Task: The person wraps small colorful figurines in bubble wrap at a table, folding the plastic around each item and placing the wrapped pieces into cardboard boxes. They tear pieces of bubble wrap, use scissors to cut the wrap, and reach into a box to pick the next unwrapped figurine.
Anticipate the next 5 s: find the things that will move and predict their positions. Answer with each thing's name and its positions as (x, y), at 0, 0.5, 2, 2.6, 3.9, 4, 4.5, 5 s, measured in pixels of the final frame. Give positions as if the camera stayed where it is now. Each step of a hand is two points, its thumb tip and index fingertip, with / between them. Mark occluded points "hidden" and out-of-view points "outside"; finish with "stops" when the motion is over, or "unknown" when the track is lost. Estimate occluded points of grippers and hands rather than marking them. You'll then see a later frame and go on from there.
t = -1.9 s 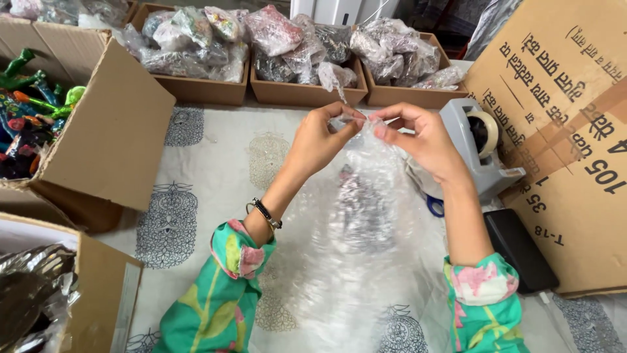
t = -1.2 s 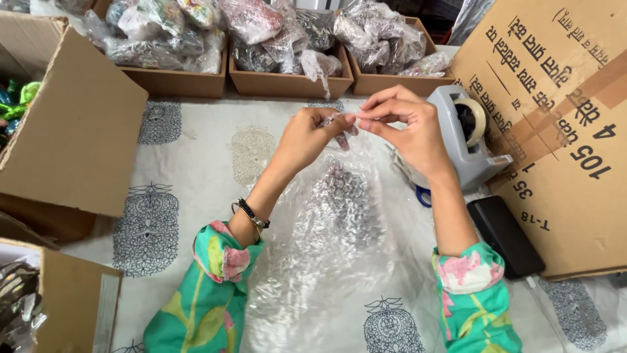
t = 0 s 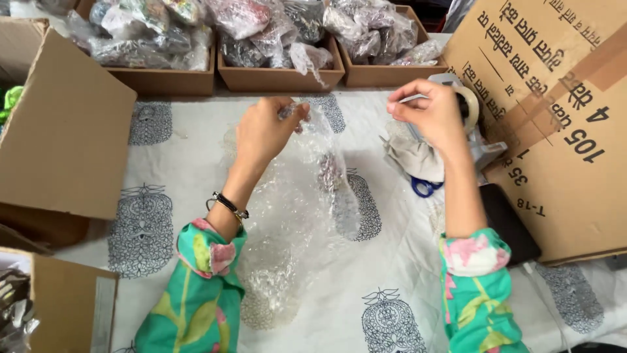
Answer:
clear bubble wrap sheet: (289, 211) (283, 212) (311, 208) (351, 212) (339, 215) stops
left hand: (307, 105)/(302, 117) (307, 112)/(300, 124) (308, 118)/(302, 117) (331, 130)/(328, 111) (328, 123)/(328, 124) (334, 125)/(332, 123) (334, 144)/(332, 139) (337, 144)/(337, 142)
right hand: (390, 108)/(394, 99) (402, 137)/(384, 134) (357, 123)/(351, 113) (349, 118)/(350, 111) (342, 119)/(342, 116) (343, 117)/(344, 113) (351, 119)/(352, 117) (355, 115)/(356, 112)

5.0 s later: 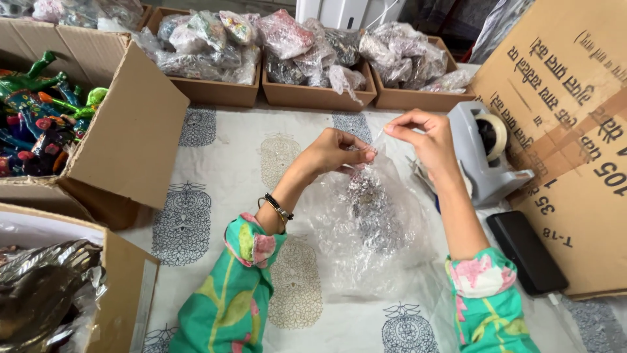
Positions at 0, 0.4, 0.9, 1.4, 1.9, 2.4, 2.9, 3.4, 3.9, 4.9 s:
clear bubble wrap sheet: (364, 226) (365, 216) (400, 232) (412, 230) (389, 216) (395, 212) (392, 212) (366, 211) (389, 226) (389, 226)
blue-handled scissors: (431, 191) (431, 191) (431, 191) (431, 191) (431, 191) (431, 191) (431, 191) (431, 191) (431, 191) (448, 201)
crumpled white cloth rag: (465, 182) (465, 182) (465, 182) (465, 182) (465, 182) (465, 182) (465, 182) (465, 182) (465, 182) (448, 192)
left hand: (370, 156)/(369, 155) (374, 132)/(367, 121) (375, 134)/(367, 133) (376, 129)/(372, 128) (385, 144)/(383, 141) (387, 151)/(384, 145) (383, 148)/(381, 146) (354, 130)/(348, 118) (352, 149)/(355, 123) (361, 151)/(353, 121)
right hand: (390, 131)/(391, 128) (377, 140)/(377, 137) (375, 142)/(374, 141) (383, 146)/(375, 144) (391, 138)/(384, 144) (389, 140)/(383, 145) (384, 139)/(378, 143) (361, 153)/(356, 148) (437, 152)/(440, 145) (467, 215)/(461, 209)

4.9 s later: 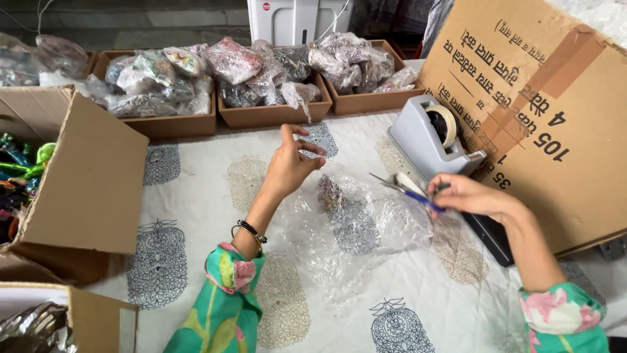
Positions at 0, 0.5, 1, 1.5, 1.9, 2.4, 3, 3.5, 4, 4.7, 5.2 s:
blue-handled scissors: (409, 193) (429, 158) (393, 169) (377, 189) (372, 192) (370, 192) (412, 174) (408, 188) (397, 190) stops
crumpled white cloth rag: (409, 184) (401, 155) (379, 167) (385, 172) (385, 172) (385, 172) (409, 158) (402, 168) stops
left hand: (322, 160)/(309, 133) (324, 155)/(327, 139) (328, 158)/(332, 135) (335, 172)/(342, 144) (338, 181)/(346, 147) (339, 182)/(348, 145) (313, 184)/(313, 144) (221, 161)/(221, 152) (205, 161)/(204, 160) (205, 172)/(192, 139) (197, 165)/(182, 156)
right hand: (433, 202)/(427, 197) (453, 151)/(425, 167) (396, 184)/(388, 187) (387, 215)/(385, 200) (386, 215)/(387, 202) (384, 214)/(385, 205) (414, 188)/(432, 176) (418, 200)/(425, 179) (414, 198)/(420, 183) stops

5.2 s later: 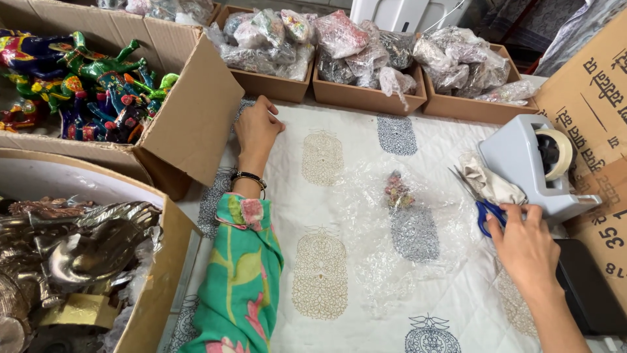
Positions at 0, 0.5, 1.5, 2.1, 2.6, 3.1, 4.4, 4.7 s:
clear bubble wrap sheet: (404, 230) (404, 230) (414, 192) (378, 214) (392, 212) (389, 207) (387, 230) (381, 240)
blue-handled scissors: (481, 203) (500, 217) stops
left hand: (283, 124)/(273, 112) (310, 126)/(319, 127) (419, 128)/(403, 125) (409, 144)/(399, 142) (366, 149)/(366, 141) (357, 144)/(348, 130) (416, 180)/(412, 157) (394, 231)/(400, 179)
right hand: (489, 219)/(505, 209) (439, 223)/(448, 211) (467, 171)/(453, 125) (419, 162)/(427, 120) (446, 165)/(438, 153) (436, 157)/(443, 133) (426, 159)/(424, 153) (470, 179)/(470, 169)

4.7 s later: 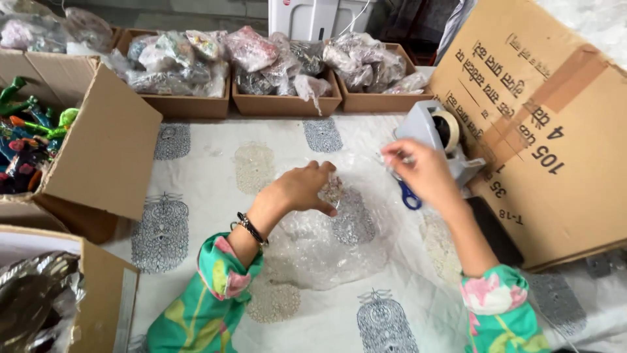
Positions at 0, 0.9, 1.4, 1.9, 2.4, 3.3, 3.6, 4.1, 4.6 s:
clear bubble wrap sheet: (328, 230) (297, 196) (306, 207) (304, 194) (315, 196) (325, 185) (318, 175) (332, 186) (330, 198)
small red and yellow figurine: (332, 189) (381, 159) (342, 183) (344, 185) (330, 198) (339, 193) (337, 190) (337, 190) (331, 204)
left hand: (333, 218)/(331, 169) (303, 210)/(294, 151) (325, 233)/(330, 164) (297, 225)/(310, 167) (306, 232)/(311, 165) (332, 236)/(333, 214) (329, 223)/(329, 214) (337, 195)/(331, 184) (326, 200)/(327, 188)
right hand: (387, 157)/(386, 148) (368, 173)/(384, 153) (342, 204)/(349, 174) (346, 207)/(356, 176) (335, 221)/(336, 192) (343, 215)/(336, 182) (346, 211)/(342, 181) (344, 206)/(348, 200) (347, 203)/(350, 201)

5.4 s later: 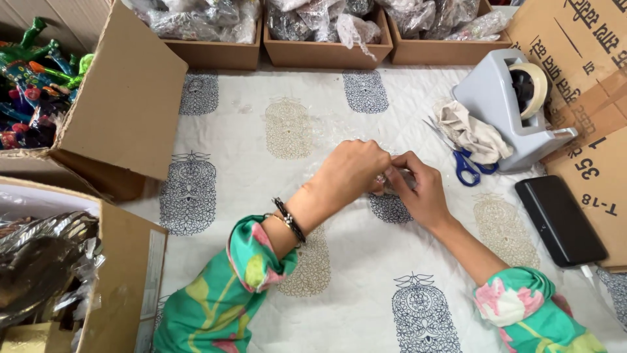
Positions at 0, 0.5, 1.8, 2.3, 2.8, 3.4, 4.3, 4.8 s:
clear bubble wrap sheet: (377, 175) (377, 167) (359, 153) (386, 155) (380, 152) (373, 163) (360, 166) (354, 167)
small red and yellow figurine: (380, 181) (375, 173) (377, 158) (382, 159) (379, 156) (374, 166) (371, 169) (369, 170)
left hand: (377, 189)/(370, 173) (360, 181)/(364, 161) (301, 155)/(316, 143) (380, 174)/(377, 155) (364, 175)/(379, 145) (344, 166)/(336, 159) (331, 143)/(327, 141) (362, 136)/(347, 123)
right hand: (389, 169)/(391, 167) (402, 156)/(407, 132) (384, 172)/(385, 149) (384, 174)/(388, 148) (380, 178)/(388, 144) (385, 179)/(385, 152) (383, 180)/(383, 165) (379, 181)/(379, 165)

